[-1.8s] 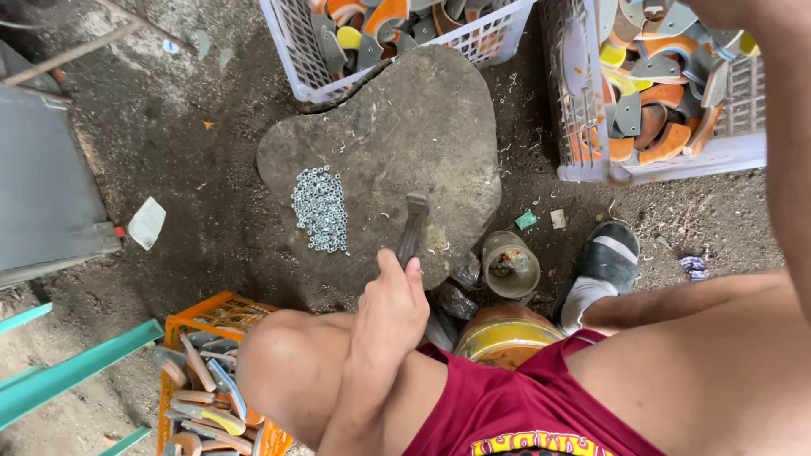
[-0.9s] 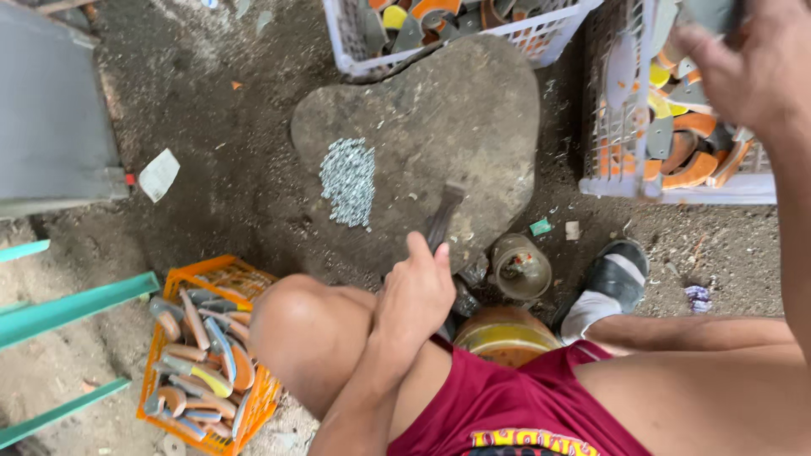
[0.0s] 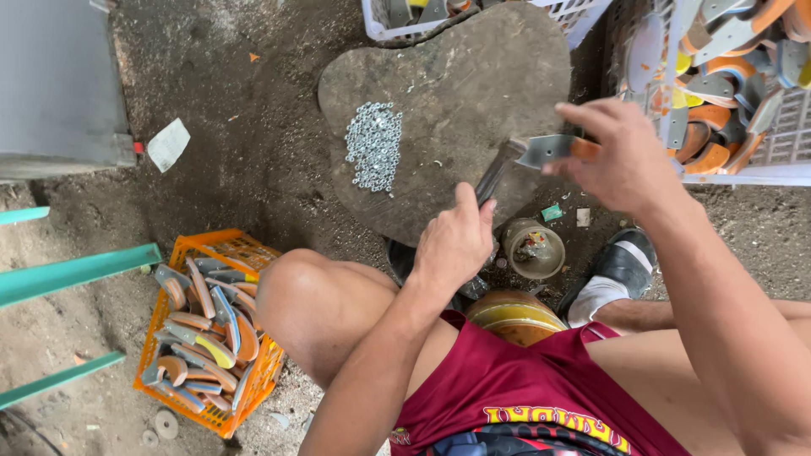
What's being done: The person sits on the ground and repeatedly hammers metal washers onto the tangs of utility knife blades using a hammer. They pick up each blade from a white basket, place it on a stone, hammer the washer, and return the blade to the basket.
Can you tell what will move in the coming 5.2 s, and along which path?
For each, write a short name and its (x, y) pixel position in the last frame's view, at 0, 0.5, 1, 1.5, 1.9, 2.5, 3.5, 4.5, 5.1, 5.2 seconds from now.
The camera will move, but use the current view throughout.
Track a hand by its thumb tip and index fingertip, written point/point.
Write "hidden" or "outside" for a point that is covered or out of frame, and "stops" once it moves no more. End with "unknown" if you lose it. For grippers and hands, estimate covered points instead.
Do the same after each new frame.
metal claw hammer: (492, 176) (507, 160) (512, 158) (499, 175) (497, 171) (493, 171) (557, 195) (530, 173) (477, 164) (481, 167)
left hand: (493, 201)/(469, 201) (498, 220)/(487, 226) (497, 214)/(481, 210) (498, 201)/(471, 202) (496, 199)/(471, 200) (494, 199)/(467, 201) (568, 235)/(552, 212) (528, 209)/(508, 205) (476, 196)/(458, 198) (479, 198)/(461, 199)
right hand: (545, 161)/(559, 106) (407, 158)/(404, 151) (410, 154)/(409, 148) (566, 155)/(570, 143) (562, 154)/(560, 141) (572, 154)/(575, 125) (582, 151)/(572, 131) (581, 152)/(573, 128) (571, 156)/(567, 125) (569, 156)/(565, 125)

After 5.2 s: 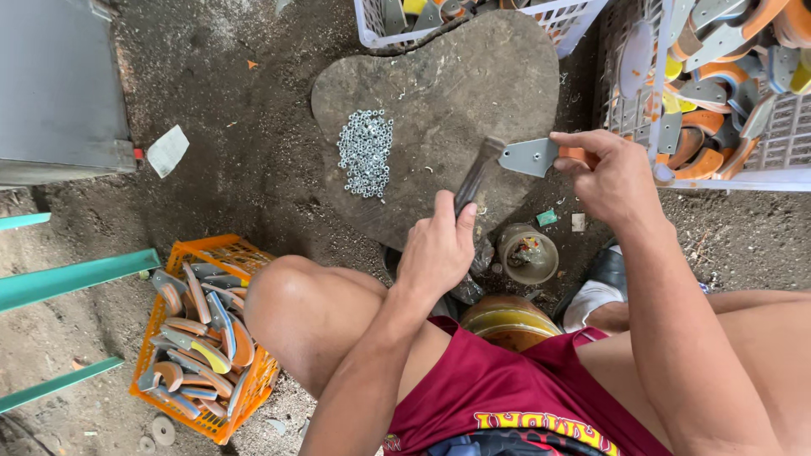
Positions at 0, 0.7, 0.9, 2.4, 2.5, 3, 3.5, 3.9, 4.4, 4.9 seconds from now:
metal claw hammer: (474, 176) (500, 169) (502, 169) (477, 182) (478, 181) (511, 178) (511, 184) (484, 184) stops
gray blade with orange handle: (555, 155) (568, 158) (568, 158) (532, 158) (544, 157) (555, 163) (552, 162) (546, 162) (550, 147) (544, 147)
left hand: (472, 206)/(454, 207) (490, 237)/(486, 237) (493, 239)/(489, 238) (478, 212)/(455, 215) (478, 212)/(455, 214) (500, 231)/(485, 208) (505, 228)/(489, 211) (492, 213)/(474, 209) (490, 213)/(467, 213) (492, 214)/(468, 216)
right hand: (560, 166)/(557, 136) (394, 175)/(398, 166) (399, 175)/(401, 172) (526, 166)/(525, 142) (534, 172)/(535, 135) (537, 184)/(546, 146) (534, 183)/(544, 144) stops

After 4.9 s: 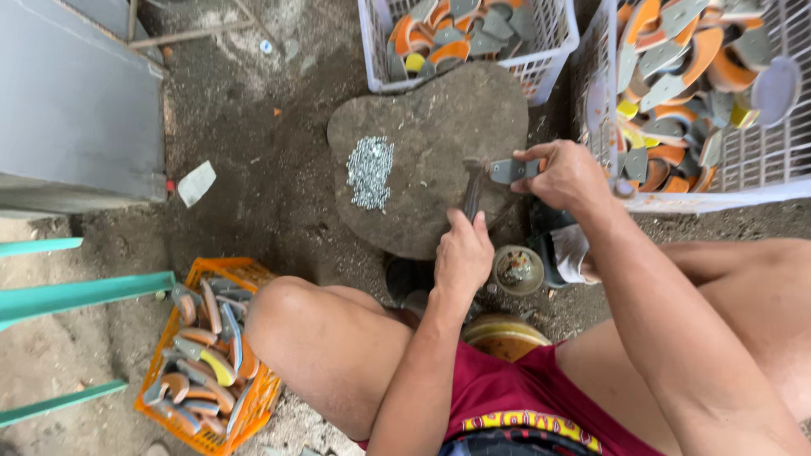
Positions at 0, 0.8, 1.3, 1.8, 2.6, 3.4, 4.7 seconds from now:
metal claw hammer: (473, 194) (449, 224) (444, 211) (446, 207) (464, 195) (492, 191) (487, 189)
gray blade with orange handle: (530, 168) (494, 22) (481, 35) (481, 35) (481, 35) (481, 35) hidden
gray blade with orange handle: hidden hidden (664, 18) (692, 75) (535, 175) hidden (537, 159)
left hand: (482, 214)/(462, 219) (452, 242)/(440, 247) (447, 228)/(439, 239) (451, 222)/(439, 231) (468, 220)/(457, 206) (493, 220)/(474, 204) (490, 220)/(470, 201)
right hand: (518, 193)/(523, 159) outside (623, 57)/(642, 50) (684, 89)/(687, 63) (534, 167)/(542, 159) (415, 136)/(405, 129) (543, 160)/(531, 152)

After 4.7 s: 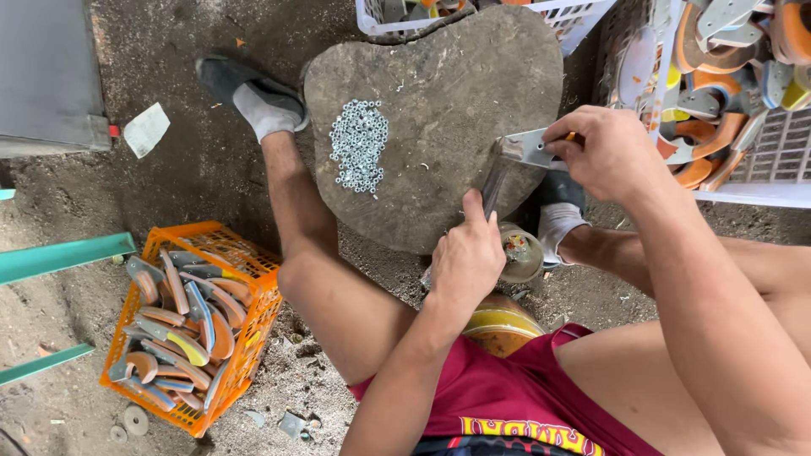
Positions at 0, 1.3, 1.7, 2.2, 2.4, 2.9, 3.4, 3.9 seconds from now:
metal claw hammer: (494, 181) (491, 260) (560, 163) (534, 156) (482, 241) (475, 174) (484, 193) (514, 148)
gray blade with orange handle: (556, 146) (556, 138) (509, 138) (554, 139) (554, 138) (553, 141) (583, 147) (583, 147)
left hand: (495, 219)/(473, 193) (543, 220)/(522, 191) (561, 210)/(542, 189) (547, 217)/(521, 202) (549, 213)/(523, 195) (483, 200)/(462, 198) (491, 211)/(469, 212) (494, 213)/(477, 214)
right hand: (564, 148)/(550, 136) (573, 143)/(567, 121) (577, 144)/(567, 132) (569, 142)/(565, 121) (567, 145)/(563, 125) (569, 146)/(563, 125) (444, 125)/(444, 115) (402, 121)/(399, 115)

